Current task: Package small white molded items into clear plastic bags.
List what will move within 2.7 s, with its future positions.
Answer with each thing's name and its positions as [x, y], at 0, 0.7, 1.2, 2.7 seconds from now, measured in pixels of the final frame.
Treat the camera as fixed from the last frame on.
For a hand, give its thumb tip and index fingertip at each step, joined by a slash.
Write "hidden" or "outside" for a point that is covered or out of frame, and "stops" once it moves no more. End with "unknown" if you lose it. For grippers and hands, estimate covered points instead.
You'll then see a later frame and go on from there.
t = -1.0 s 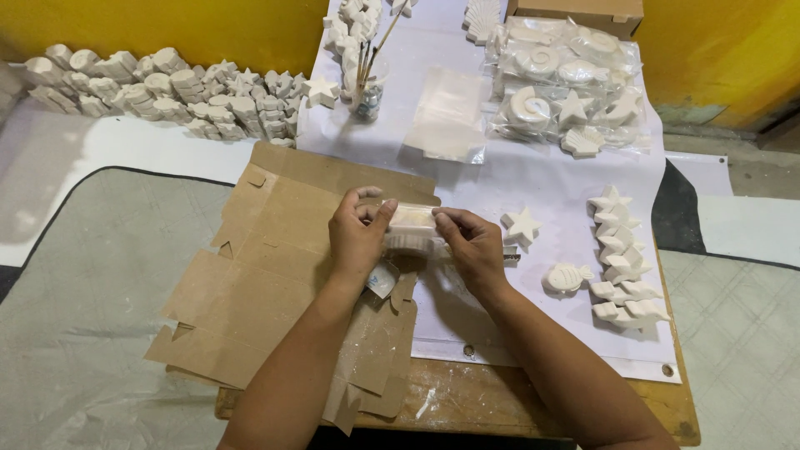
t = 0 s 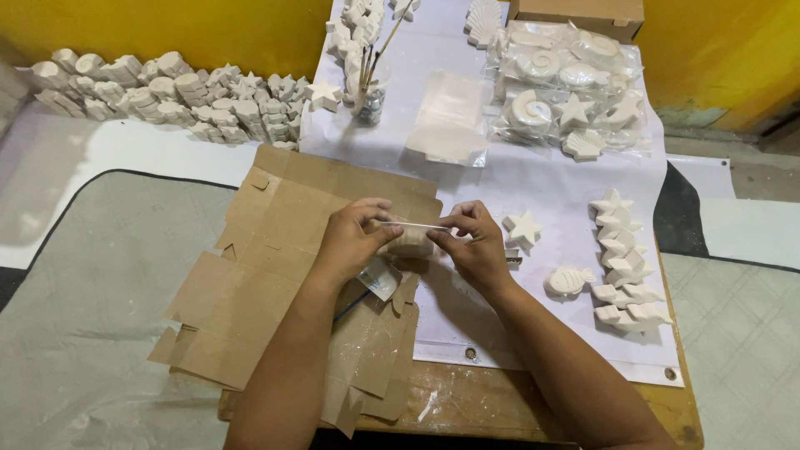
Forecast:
left hand: [402, 229]/[398, 219] [394, 228]/[391, 207] [413, 232]/[409, 208] [400, 259]/[403, 243]
right hand: [429, 231]/[435, 224] [430, 230]/[432, 220] [428, 238]/[430, 224] [423, 258]/[419, 237]

